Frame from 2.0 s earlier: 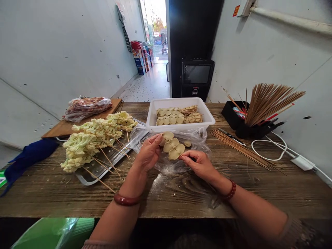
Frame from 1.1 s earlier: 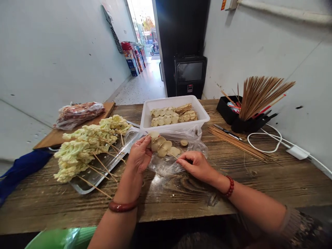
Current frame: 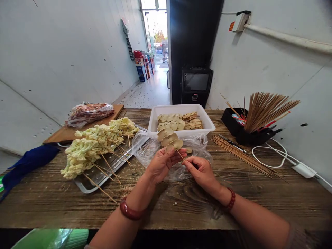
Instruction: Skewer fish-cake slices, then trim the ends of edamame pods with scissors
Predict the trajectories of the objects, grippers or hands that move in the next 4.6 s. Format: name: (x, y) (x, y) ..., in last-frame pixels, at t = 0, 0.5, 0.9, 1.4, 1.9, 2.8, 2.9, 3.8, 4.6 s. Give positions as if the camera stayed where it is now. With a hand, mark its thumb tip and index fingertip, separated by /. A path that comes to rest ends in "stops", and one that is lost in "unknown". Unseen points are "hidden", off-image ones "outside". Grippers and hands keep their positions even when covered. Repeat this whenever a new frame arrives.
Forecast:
bamboo skewer with fish-cake slices: (171, 140) (170, 142) (172, 141) (173, 141) (170, 149) (170, 149) (170, 149) (171, 148) (170, 152)
left hand: (176, 148)/(181, 148) (176, 148)/(180, 150) (180, 149)/(183, 151) (181, 150)/(184, 149) (167, 143)/(167, 141) (166, 142)/(168, 141) (167, 142)/(169, 141) (167, 142)/(170, 140) (162, 140)/(163, 140)

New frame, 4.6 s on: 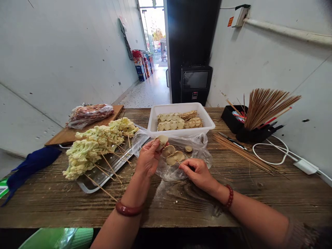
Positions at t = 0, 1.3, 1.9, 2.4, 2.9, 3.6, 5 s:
bamboo skewer with fish-cake slices: (169, 151) (172, 148) (182, 138) (180, 139) (181, 137) (175, 149) (181, 139)
large oval fish-cake slice: hidden hidden (179, 157) (179, 157) (174, 151) (152, 136) (175, 157)
left hand: (161, 140)/(163, 139) (167, 143)/(164, 144) (174, 153)/(176, 150) (174, 158)/(175, 151) (175, 156)/(174, 153) (154, 140)/(150, 136) (176, 164)/(177, 161)
right hand: (181, 165)/(181, 172) (185, 162)/(183, 166) (195, 154)/(191, 157) (194, 154)/(189, 158) (194, 153)/(191, 156) (189, 161)/(186, 165) (194, 154)/(190, 158)

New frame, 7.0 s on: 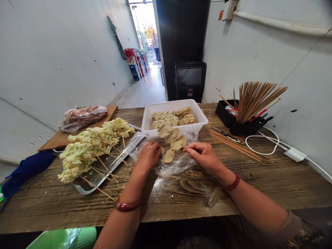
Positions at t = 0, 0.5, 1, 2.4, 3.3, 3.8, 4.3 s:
bamboo skewer with fish-cake slices: (173, 136) (167, 144) (165, 148) stops
small fish-cake slice: (161, 150) (150, 141) stops
left hand: (160, 150)/(161, 152) (153, 140)/(150, 137) (147, 139)/(144, 135) (144, 137)/(140, 135) (146, 137)/(142, 134) (147, 139)/(144, 135) (146, 139)/(145, 136)
right hand: (187, 150)/(183, 153) (182, 157)/(179, 161) (180, 160)/(178, 164) stops

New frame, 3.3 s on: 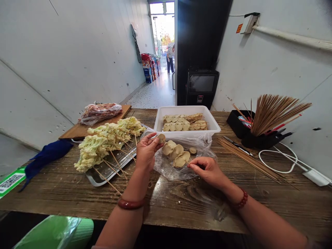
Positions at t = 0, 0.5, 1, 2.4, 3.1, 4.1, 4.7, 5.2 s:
left hand: (161, 137)/(156, 134) (160, 139)/(157, 135) (160, 139)/(158, 136) (165, 140)/(160, 132) (163, 138)/(161, 134) (167, 139)/(168, 140) (169, 141)/(169, 143) (167, 138)/(173, 140)

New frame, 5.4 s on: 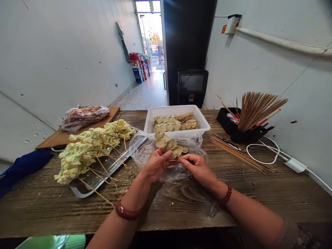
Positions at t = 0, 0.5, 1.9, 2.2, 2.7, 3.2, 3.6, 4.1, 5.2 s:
bamboo skewer with fish-cake slices: (170, 145) (164, 145) (163, 144) (164, 143) (163, 145) (164, 146) (164, 147) (163, 149) (162, 152)
left hand: (173, 152)/(174, 148) (169, 146)/(169, 145) (172, 150)/(169, 146) (173, 150)/(170, 147) (165, 144)/(167, 143) (167, 146)/(170, 146) (159, 141)/(159, 140) (158, 142)/(157, 141) (154, 140)/(153, 140)
right hand: (179, 160)/(177, 164) (178, 164)/(177, 167) (178, 164)/(178, 169) (178, 163)/(178, 168) (177, 164)/(177, 169) (178, 164)/(178, 169) (178, 165)/(177, 170) (177, 166)/(177, 172) (177, 167)/(177, 173)

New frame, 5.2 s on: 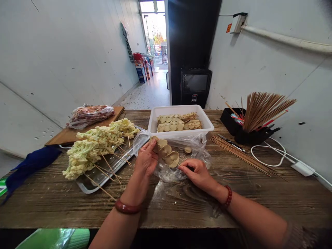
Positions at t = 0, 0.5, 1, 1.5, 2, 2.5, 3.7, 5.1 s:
bamboo skewer with fish-cake slices: (165, 151) (165, 151) (171, 143) (170, 139) (180, 111) (170, 118) (168, 119) (168, 119)
left hand: (157, 139)/(157, 139) (153, 138)/(154, 139) (155, 139)/(167, 139) (152, 136)/(163, 137) (157, 140)/(161, 140) (159, 141)/(162, 141) (173, 164)/(172, 159) (173, 150)/(170, 144)
right hand: (180, 167)/(180, 172) (180, 167)/(180, 172) (182, 160)/(181, 165) (189, 155)/(187, 156) (201, 119)/(199, 121) (185, 114)/(185, 117) (178, 155)/(171, 153) (205, 127)/(199, 122)

